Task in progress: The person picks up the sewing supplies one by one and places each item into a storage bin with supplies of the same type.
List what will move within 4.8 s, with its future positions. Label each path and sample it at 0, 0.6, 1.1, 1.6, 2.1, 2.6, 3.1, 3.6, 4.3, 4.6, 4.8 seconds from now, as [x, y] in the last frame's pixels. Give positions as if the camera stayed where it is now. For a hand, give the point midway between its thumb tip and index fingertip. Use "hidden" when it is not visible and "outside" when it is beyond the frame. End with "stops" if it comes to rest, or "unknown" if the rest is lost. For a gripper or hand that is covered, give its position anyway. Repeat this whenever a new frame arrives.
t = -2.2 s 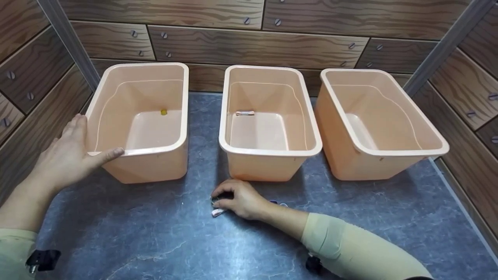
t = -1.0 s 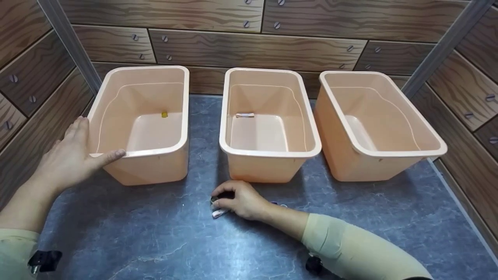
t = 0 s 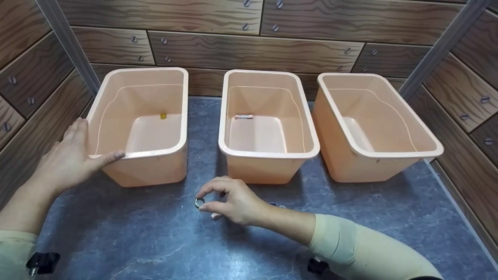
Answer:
gold ring thimble: [199, 203] [193, 196] [192, 191] [191, 182] [193, 165] [195, 148] [191, 139] [187, 128] [183, 107] [180, 101] [178, 97]
right hand: [207, 205] [201, 199] [200, 195] [200, 186] [200, 169] [203, 154] [200, 144] [196, 133] [192, 113] [191, 107] [188, 103]

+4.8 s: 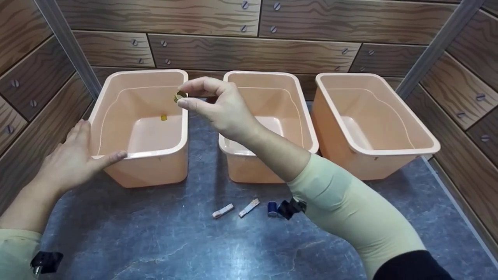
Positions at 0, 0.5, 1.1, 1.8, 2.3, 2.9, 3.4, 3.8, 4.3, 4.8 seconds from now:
gold ring thimble: [179, 97] [172, 88] [150, 91] [144, 101] [143, 107] [142, 112] [142, 114] hidden hidden hidden
right hand: [189, 103] [181, 94] [159, 98] [153, 108] [152, 114] [152, 118] [152, 119] [153, 116] [152, 113] [149, 107]

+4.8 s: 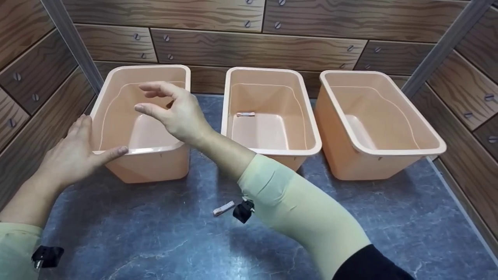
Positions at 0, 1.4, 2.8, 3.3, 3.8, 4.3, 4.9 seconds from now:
right hand: [150, 102] [205, 138] [242, 175] [248, 186] [254, 190] [260, 190] [262, 194]

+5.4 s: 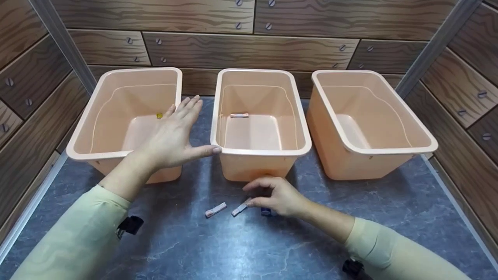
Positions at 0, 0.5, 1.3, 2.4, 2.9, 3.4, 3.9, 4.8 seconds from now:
left hand: [218, 128] [227, 129] [228, 131] stops

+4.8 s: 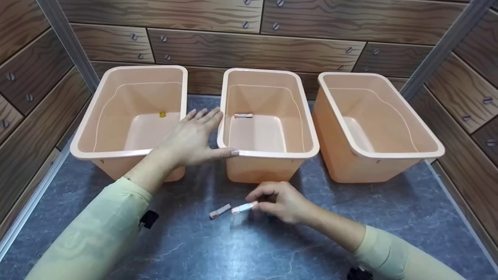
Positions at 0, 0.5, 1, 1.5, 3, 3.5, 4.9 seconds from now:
small pink and white bundle: [244, 207] [246, 207] [253, 203] [261, 194] [284, 139] [282, 126] [277, 82]
right hand: [257, 206] [258, 206] [267, 201] [275, 194] [299, 142] [298, 129] [289, 85]

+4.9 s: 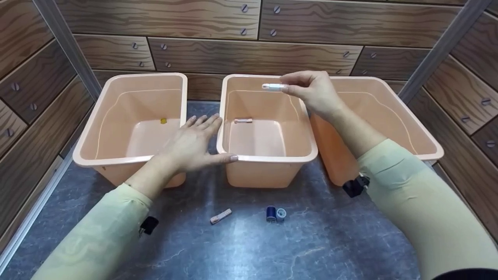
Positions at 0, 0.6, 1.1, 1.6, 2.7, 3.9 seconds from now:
small pink and white bundle: [275, 87] [273, 79] [270, 83] [269, 88] [256, 130] [256, 130]
right hand: [287, 90] [286, 84] [282, 88] [281, 92] [282, 90] [272, 95]

